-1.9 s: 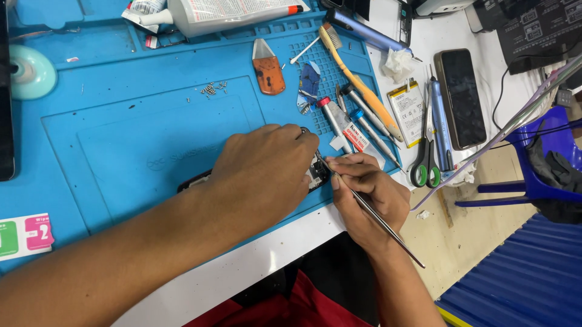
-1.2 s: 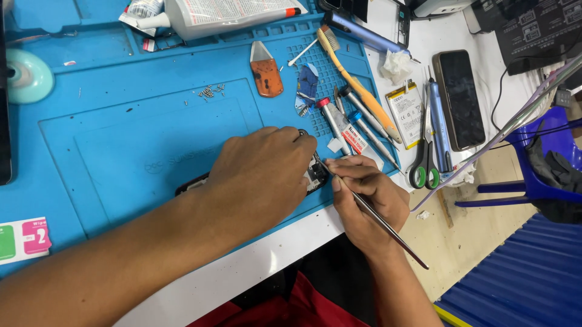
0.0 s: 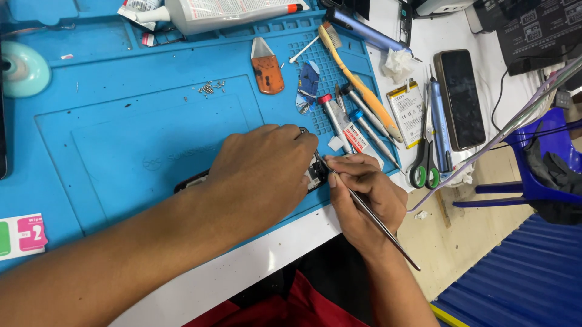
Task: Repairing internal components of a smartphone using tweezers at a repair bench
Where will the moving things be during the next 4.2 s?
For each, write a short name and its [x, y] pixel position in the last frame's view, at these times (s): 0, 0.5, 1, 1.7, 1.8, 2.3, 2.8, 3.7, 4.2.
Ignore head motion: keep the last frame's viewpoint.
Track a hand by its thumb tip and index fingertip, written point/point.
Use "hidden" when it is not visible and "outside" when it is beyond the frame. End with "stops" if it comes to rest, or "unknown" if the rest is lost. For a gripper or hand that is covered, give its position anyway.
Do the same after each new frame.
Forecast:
right hand: [332, 175]/[341, 184] [335, 176]/[345, 186] [329, 169]/[336, 174] [328, 169]/[336, 177] [328, 165]/[336, 173] [332, 176]/[339, 183] [326, 169]/[334, 176] [328, 171]/[334, 176] [333, 174]/[342, 183]

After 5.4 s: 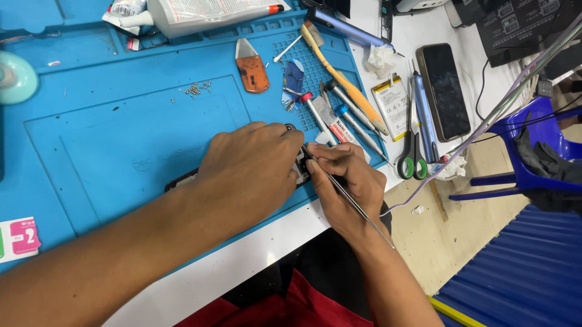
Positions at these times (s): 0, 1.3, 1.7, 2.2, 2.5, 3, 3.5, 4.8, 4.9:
long metal tweezers: [349, 198] [355, 197] [350, 196] [363, 195] [378, 203] [386, 205] [378, 203] [373, 220] [375, 215]
left hand: [291, 168]/[290, 158] [292, 168]/[289, 157] [292, 168]/[291, 157] [288, 156]/[298, 158] [319, 153]/[309, 163] [325, 250]/[314, 247] [311, 200]/[308, 210] [317, 170]/[305, 182] [317, 166]/[307, 179]
right hand: [312, 163]/[319, 165] [320, 165]/[326, 169] [312, 161]/[321, 165] [323, 167]/[332, 170] [351, 178]/[353, 183] [367, 178]/[370, 182] [354, 175]/[372, 176] [333, 201]/[347, 196] [339, 200]/[351, 194]

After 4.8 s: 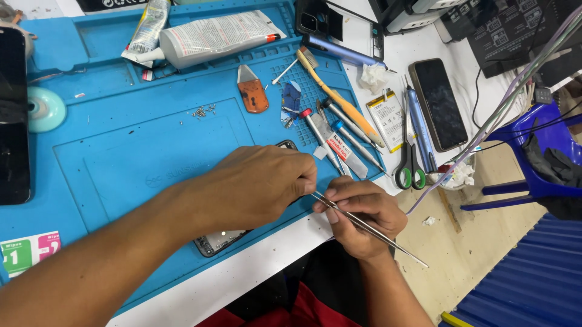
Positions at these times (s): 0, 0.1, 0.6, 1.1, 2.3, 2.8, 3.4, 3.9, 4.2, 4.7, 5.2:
long metal tweezers: [367, 228] [369, 224] [370, 208] [358, 216] [339, 200] [346, 202] [343, 201] [353, 200] stops
left hand: [313, 182]/[302, 193] [313, 178]/[305, 191] [307, 303]/[276, 262] [306, 201]/[280, 152] [303, 204]/[279, 154] [301, 201]/[280, 155] stops
right hand: [330, 210]/[342, 206] [335, 210]/[346, 204] [340, 185]/[349, 181] [325, 183]/[331, 190] [309, 169]/[316, 176] [318, 174]/[326, 183] [314, 173]/[321, 180] [320, 171]/[330, 180] stops

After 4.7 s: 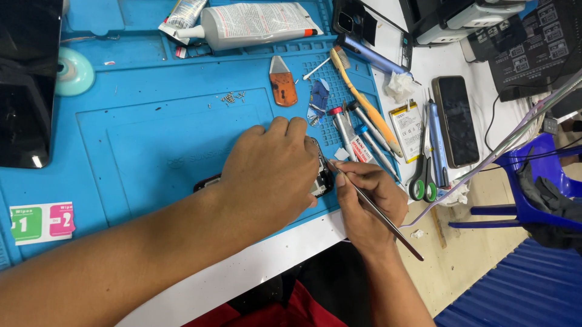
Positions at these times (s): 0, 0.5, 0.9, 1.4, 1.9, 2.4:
right hand: [342, 175]/[352, 184] [341, 174]/[349, 186] [340, 175]/[349, 183] [339, 175]/[345, 183] [339, 176]/[347, 185] [335, 172]/[340, 177]

